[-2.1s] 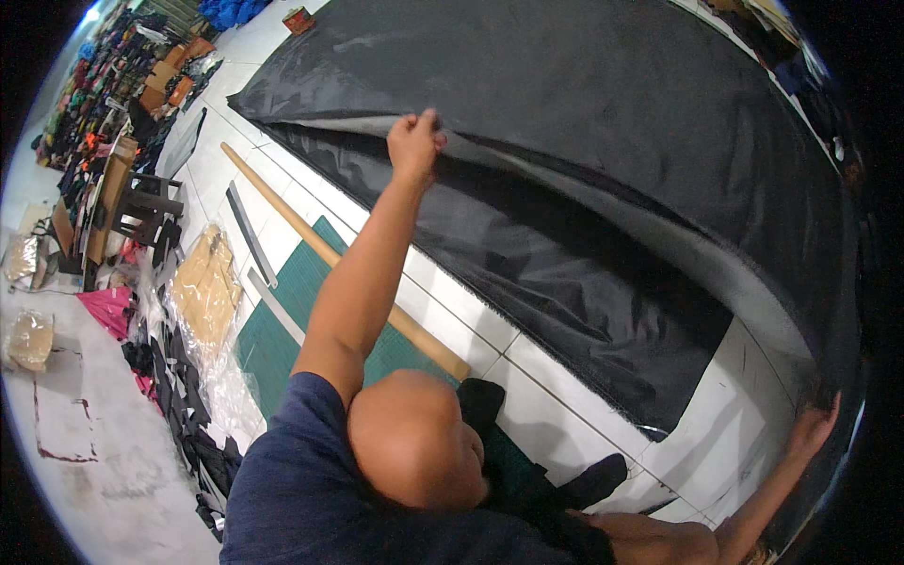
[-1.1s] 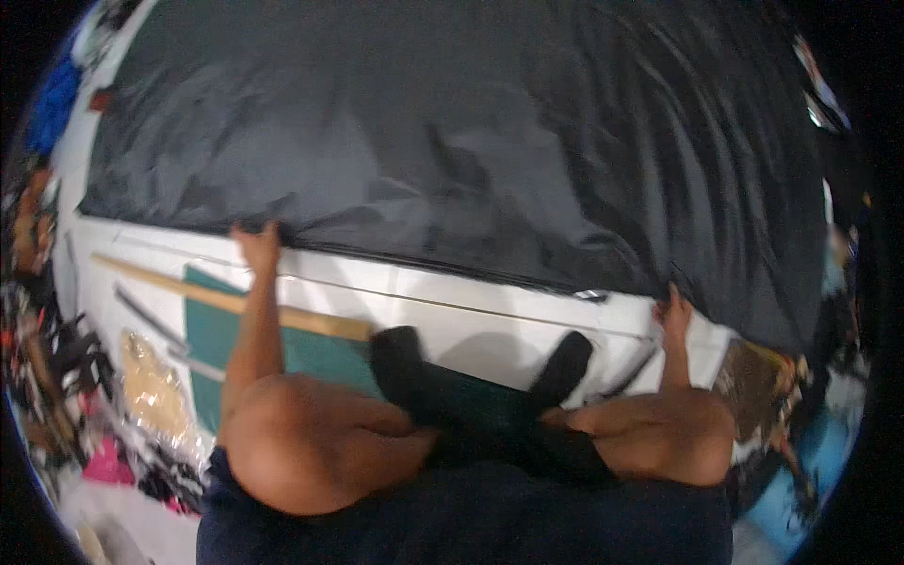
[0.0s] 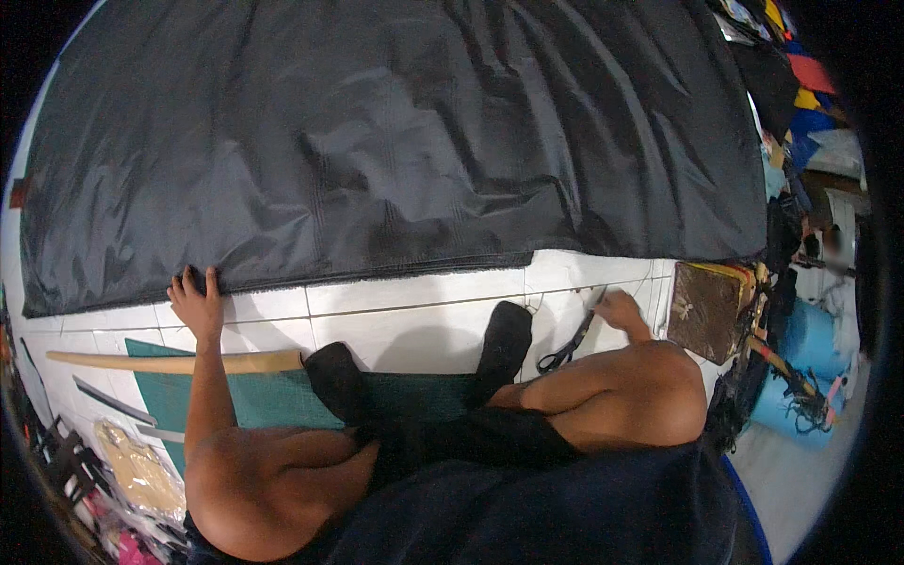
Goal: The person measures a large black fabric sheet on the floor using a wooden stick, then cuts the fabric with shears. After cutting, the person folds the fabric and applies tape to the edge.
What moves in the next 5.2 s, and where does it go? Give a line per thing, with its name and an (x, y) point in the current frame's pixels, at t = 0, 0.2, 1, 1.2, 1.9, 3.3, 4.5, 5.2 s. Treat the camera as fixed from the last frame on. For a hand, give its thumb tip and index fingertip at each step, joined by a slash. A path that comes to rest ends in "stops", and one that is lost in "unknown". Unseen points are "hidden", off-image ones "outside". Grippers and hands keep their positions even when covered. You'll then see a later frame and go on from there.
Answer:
large black fabric sheet: (381, 113) (381, 113) (272, 98) (275, 94) (227, 82) stops
long tan stick: (169, 364) (169, 364) (169, 364) (168, 356) (146, 282) (101, 293) (206, 270) (244, 210)
left hand: (216, 267)/(190, 264) (195, 271)/(172, 272) (191, 278)/(167, 284) (179, 324)/(162, 348) (155, 271)/(155, 284) (181, 326)/(167, 348) (329, 434)/(327, 428) (211, 228)/(180, 231)
right hand: (602, 311)/(612, 309) (633, 305)/(652, 300) (512, 274)/(517, 231) (538, 251)/(550, 230) (222, 306)/(196, 260) (105, 302)/(98, 279) (295, 273)/(286, 240) (381, 227)/(372, 194)

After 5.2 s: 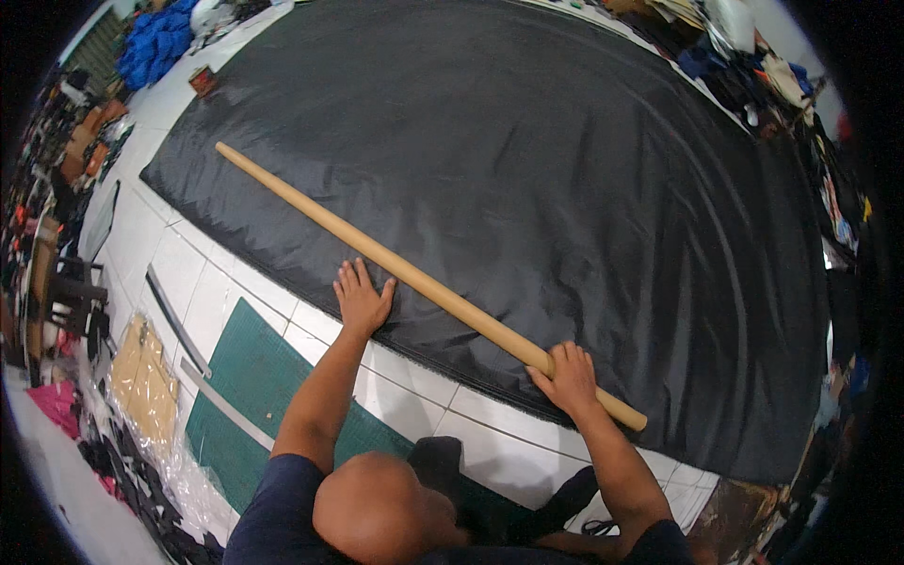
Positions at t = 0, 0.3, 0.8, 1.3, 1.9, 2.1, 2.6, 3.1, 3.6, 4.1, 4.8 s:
long tan stick: (431, 290) (437, 274) (573, 244) (693, 309) (642, 212) (600, 217) (673, 195) (714, 248) (577, 233) (588, 259) (672, 293)
left hand: (386, 280)/(354, 260) (409, 296)/(376, 266) (438, 320)/(411, 281) (419, 315)/(394, 278) (343, 300)/(311, 283) (346, 305)/(316, 287) (344, 315)/(318, 295) (353, 326)/(330, 304) (400, 298)/(385, 269) (432, 308)/(414, 269) (434, 309)/(416, 268)
right hand: (533, 369)/(540, 341) (523, 357)/(524, 327) (606, 364)/(621, 341) (670, 394)/(689, 382) (641, 326)/(656, 304) (611, 280)/(620, 258) (676, 258)/(685, 244) (707, 312)/(716, 303) (566, 245)/(589, 235) (560, 293)/(584, 272) (606, 421)/(628, 397)

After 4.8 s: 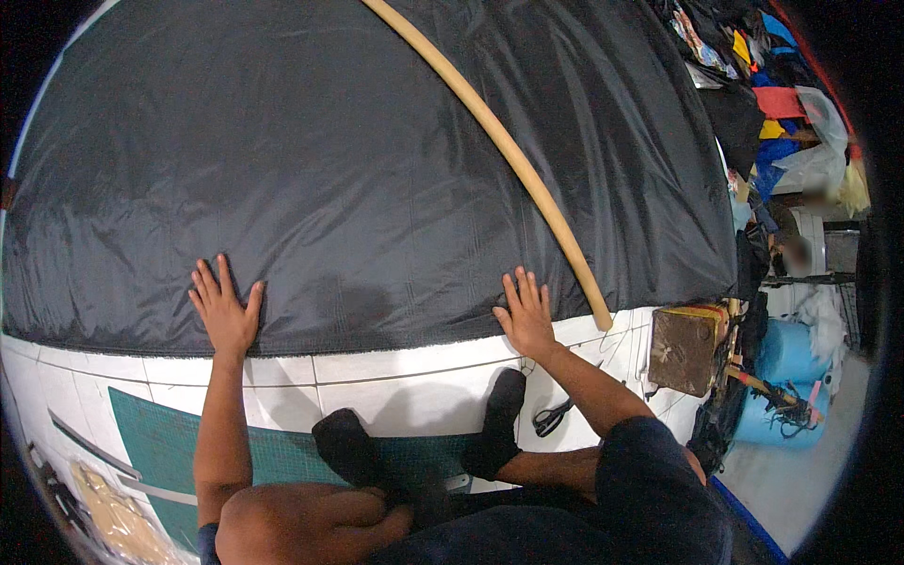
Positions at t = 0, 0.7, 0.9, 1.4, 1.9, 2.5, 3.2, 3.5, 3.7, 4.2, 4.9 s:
long tan stick: (501, 138) (501, 138) (501, 138) (461, 84) (364, 64) (125, 341) (40, 325) (22, 332) (36, 276) (89, 122) (129, 11)
left hand: (255, 286)/(217, 256) (317, 320)/(283, 281) (323, 324)/(287, 284) (325, 327)/(290, 285) (197, 337)/(166, 338) (129, 378)/(117, 389) (142, 374)/(130, 392) (147, 378)/(134, 395) (141, 385)/(134, 402) (105, 156)/(86, 165) (119, 163)/(101, 174)
right hand: (495, 309)/(508, 274) (354, 272)/(360, 225) (354, 276)/(364, 230) (530, 226)/(553, 207) (483, 204)/(493, 174) (241, 333)/(218, 308) (84, 321)/(75, 301) (66, 319)/(59, 301) (96, 255)/(87, 240) (158, 99)/(150, 88) (146, 10)/(147, 3)

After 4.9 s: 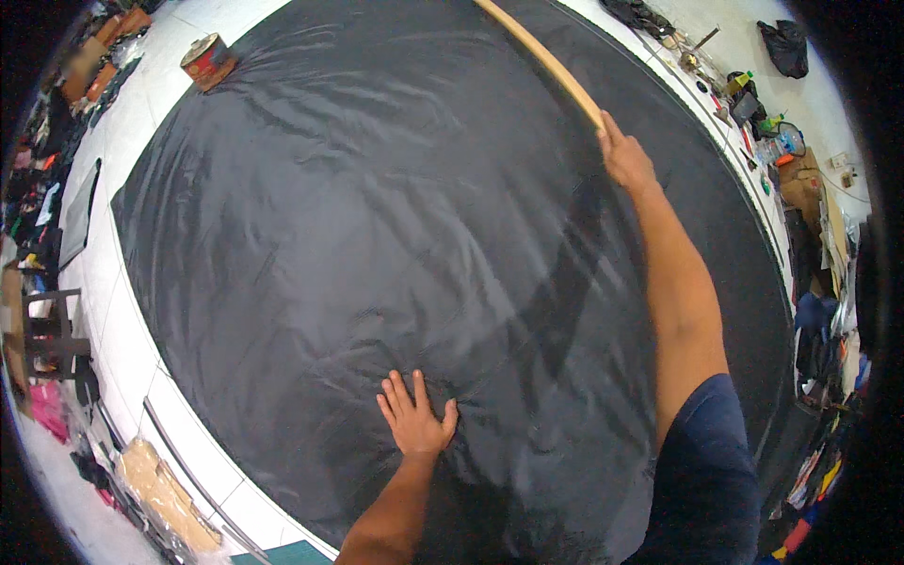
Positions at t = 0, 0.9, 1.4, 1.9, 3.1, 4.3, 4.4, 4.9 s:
long tan stick: (572, 88) (576, 132) (675, 248) (605, 406) outside outside outside outside
left hand: (450, 402)/(413, 372) (449, 405)/(414, 376) (442, 395)/(408, 366) (426, 435)/(408, 401) outside outside outside (303, 526)/(286, 512)
right hand: (600, 141)/(602, 119) (616, 213)/(620, 186) (680, 383)/(693, 363) (595, 504)/(612, 490) (618, 554)/(637, 548) outside outside outside

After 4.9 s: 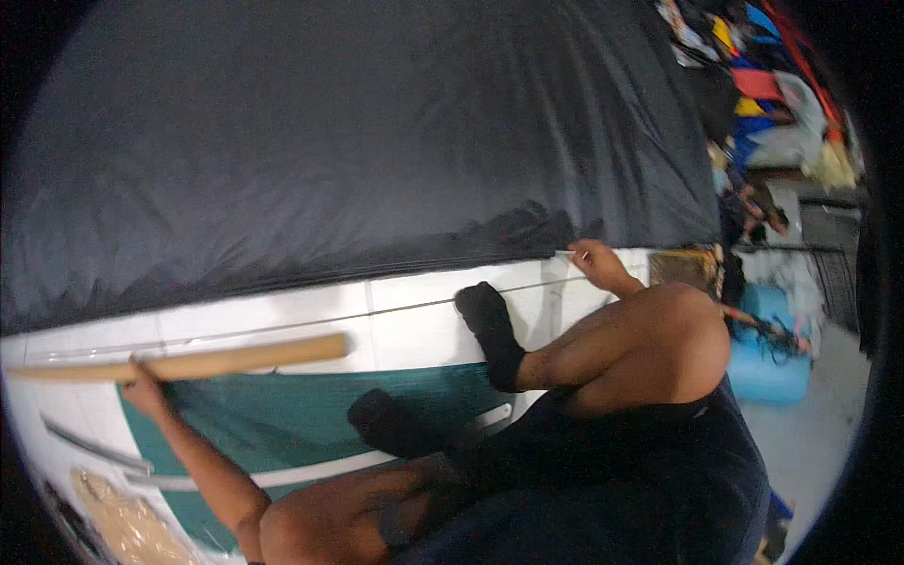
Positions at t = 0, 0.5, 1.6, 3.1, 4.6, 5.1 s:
large black fabric sheet: (367, 127) (367, 127) (455, 148) (526, 160) stops
long tan stick: (172, 369) (206, 374) (206, 374) (145, 398) stops
black-handled shears: hidden (568, 353) (568, 353) hidden (527, 325) (538, 319)
left hand: (131, 354)/(133, 370) (233, 270)/(197, 255) (241, 269)/(249, 266) (188, 391)/(170, 390) (529, 285)/(537, 264) (534, 287)/(546, 266)
right hand: (571, 257)/(572, 251) (531, 276)/(540, 239) (552, 275)/(559, 256) (592, 367)/(598, 357) (559, 351)/(553, 349) (570, 342)/(560, 346)

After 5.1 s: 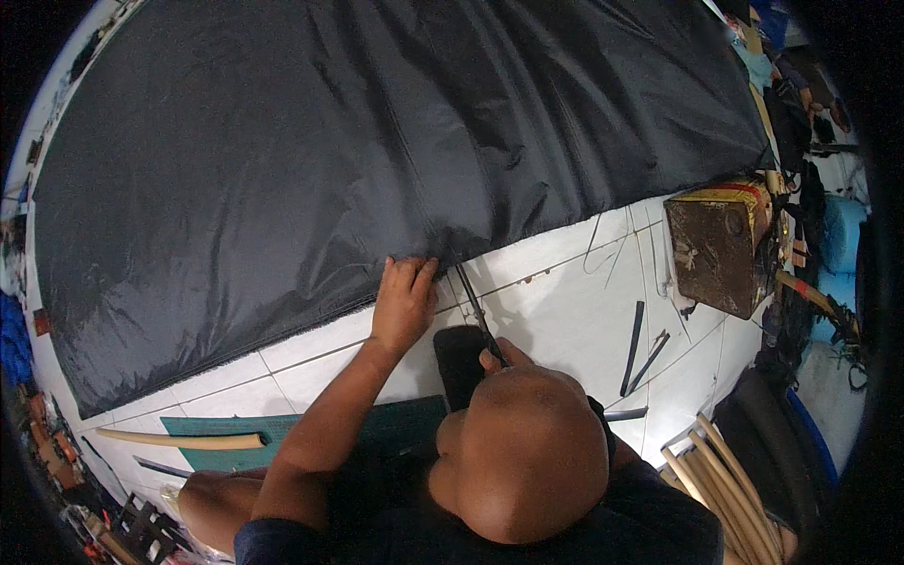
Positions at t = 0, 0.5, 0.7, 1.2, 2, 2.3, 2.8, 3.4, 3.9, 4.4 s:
black-handled shears: (477, 311) (466, 313) (469, 312) (456, 290) (438, 249) (435, 240) (419, 202) (406, 156) (390, 130) (367, 81)
left hand: (429, 290)/(434, 260) (427, 295)/(434, 260) (428, 296)/(435, 261) (433, 302)/(436, 262) (437, 305)/(437, 267) (437, 305)/(436, 267) (433, 304)/(433, 270) (447, 302)/(442, 260) (456, 305)/(454, 263) (456, 312)/(457, 270)
right hand: (475, 361)/(480, 357) (460, 345)/(470, 346) (457, 343)/(467, 340) (448, 318)/(462, 327) (438, 280)/(455, 294) (433, 274)/(446, 286) (414, 238)/(438, 255) (398, 190)/(420, 211) (381, 157)/(405, 180) (361, 108)/(385, 132)

